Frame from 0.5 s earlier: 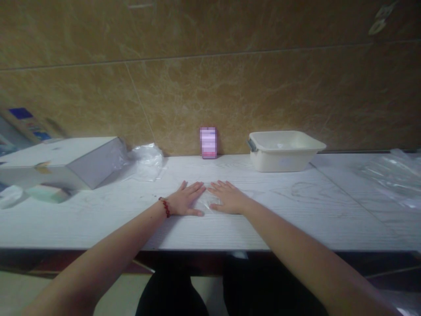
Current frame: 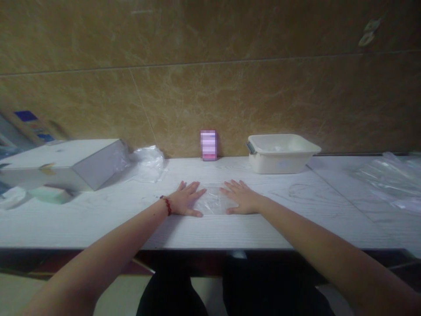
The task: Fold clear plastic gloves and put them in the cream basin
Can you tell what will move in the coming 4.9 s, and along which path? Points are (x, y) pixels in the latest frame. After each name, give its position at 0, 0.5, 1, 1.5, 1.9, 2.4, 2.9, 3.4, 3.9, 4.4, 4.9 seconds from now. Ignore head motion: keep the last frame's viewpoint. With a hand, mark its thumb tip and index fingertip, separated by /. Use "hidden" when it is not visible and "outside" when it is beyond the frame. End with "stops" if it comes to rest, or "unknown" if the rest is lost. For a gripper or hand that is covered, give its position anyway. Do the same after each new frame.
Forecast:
clear plastic glove: (213, 200) (224, 200) (224, 200) (216, 175) (212, 186) (215, 187) (216, 188) (218, 189) (221, 188) (222, 185) (217, 178)
left hand: (199, 216)/(206, 190) (215, 216)/(216, 197) (219, 210)/(223, 197) (203, 163)/(212, 163) (206, 177)/(211, 177) (206, 188)/(210, 181) (206, 188)/(210, 181) (203, 183)/(208, 173) (210, 184)/(208, 170) (214, 186)/(213, 183) (210, 183)/(208, 176)
right hand: (228, 214)/(221, 189) (236, 213)/(231, 211) (232, 205)/(230, 205) (242, 154)/(226, 162) (224, 186)/(220, 185) (226, 186)/(223, 185) (226, 186)/(223, 183) (227, 183)/(227, 181) (231, 179)/(232, 179) (229, 178)/(231, 175) (224, 184)/(227, 177)

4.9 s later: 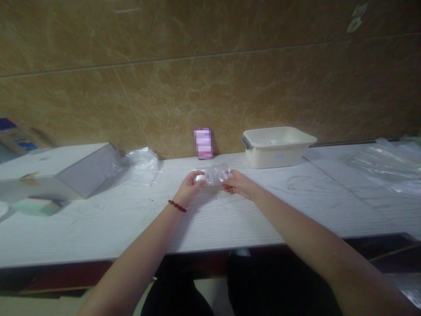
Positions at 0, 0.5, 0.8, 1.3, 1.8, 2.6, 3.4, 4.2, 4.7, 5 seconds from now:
clear plastic glove: (214, 176) (216, 175) (215, 178) (217, 186) (217, 189) (211, 193) (222, 193) (221, 197) (216, 195) (216, 194)
left hand: (207, 181)/(204, 174) (207, 184)/(206, 173) (207, 186)/(207, 174) (209, 191)/(209, 180) (214, 196)/(216, 185) (211, 197)/(214, 185) (215, 204)/(218, 185) (212, 199)/(220, 192) (212, 197)/(220, 195) (209, 196)/(218, 194)
right hand: (222, 182)/(224, 175) (223, 179)/(227, 173) (225, 179)/(227, 178) (228, 182)/(229, 183) (223, 178)/(217, 175) (217, 189)/(217, 180) (222, 204)/(214, 185) (221, 202)/(214, 195) (218, 196)/(212, 192) (219, 194)/(212, 192)

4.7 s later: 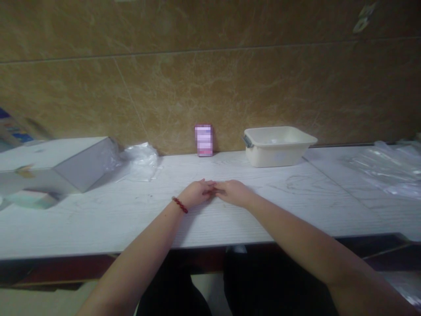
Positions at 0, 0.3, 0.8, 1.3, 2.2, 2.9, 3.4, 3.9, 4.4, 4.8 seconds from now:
clear plastic glove: (216, 192) (215, 191) (213, 188) (212, 189) (208, 189) (213, 188) (217, 189) (223, 185) (220, 193) (218, 192)
left hand: (211, 194)/(220, 193) (209, 193)/(218, 191) (208, 197)/(210, 190) (207, 197)/(208, 192) (211, 194)/(212, 182) unknown
right hand: (217, 193)/(212, 189) (219, 191)/(212, 189) (222, 194)/(212, 192) (222, 197)/(215, 196) (212, 190)/(210, 181) (218, 190)/(219, 179) (225, 194)/(226, 178) (226, 178)/(224, 170) (218, 182)/(217, 173) (218, 188)/(217, 178)

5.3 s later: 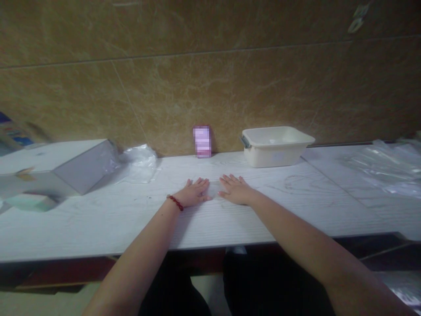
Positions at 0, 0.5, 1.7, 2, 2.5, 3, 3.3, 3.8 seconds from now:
clear plastic glove: (214, 190) (213, 189) (213, 189) (214, 189) (215, 182) (217, 188) (219, 192) (221, 197)
left hand: (210, 198)/(210, 183) (201, 183)/(202, 180) (203, 183)/(201, 184) (205, 179)/(206, 179) (209, 177)/(207, 175) (208, 177)/(209, 179) (209, 178)/(211, 181) (211, 181)/(211, 185)
right hand: (218, 193)/(220, 178) (224, 182)/(222, 179) (222, 186)/(219, 180) (220, 183)/(219, 176) (221, 179)/(221, 180) (217, 187)/(217, 189) (217, 189)/(217, 192) (218, 189)/(219, 192)

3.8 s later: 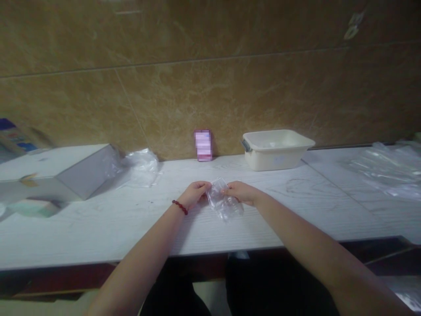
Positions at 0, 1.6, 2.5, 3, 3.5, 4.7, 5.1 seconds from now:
clear plastic glove: (223, 201) (262, 143) hidden hidden (262, 144) hidden hidden
left hand: (213, 185)/(213, 189) (209, 183)/(208, 182) (209, 184)/(209, 183) (208, 184)/(208, 183) (207, 184)/(208, 183) (151, 176)/(142, 173) (148, 182)/(146, 184)
right hand: (220, 194)/(221, 197) (263, 143)/(267, 143) unknown

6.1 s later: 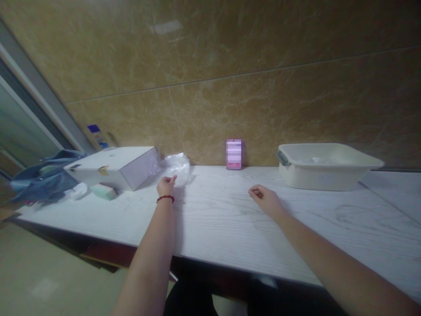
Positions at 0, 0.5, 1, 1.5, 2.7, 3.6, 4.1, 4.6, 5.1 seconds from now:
clear plastic glove: (176, 173) (177, 177) (221, 181) (233, 200) (233, 208) (237, 210) (226, 191) (234, 190) (239, 189)
left hand: (176, 176)/(173, 181) (170, 173)/(169, 173) (213, 179)/(206, 183) (222, 186)/(222, 187) (226, 185)/(228, 192) (229, 195)/(225, 197) (216, 185)/(220, 185) unknown
right hand: (251, 192)/(250, 193) (251, 192)/(250, 193) (242, 198)/(241, 197) (243, 198)/(242, 189) (246, 193)/(244, 194) (255, 185)/(257, 185) (236, 219)/(234, 193) (253, 187)/(251, 187) (262, 175)/(261, 175)

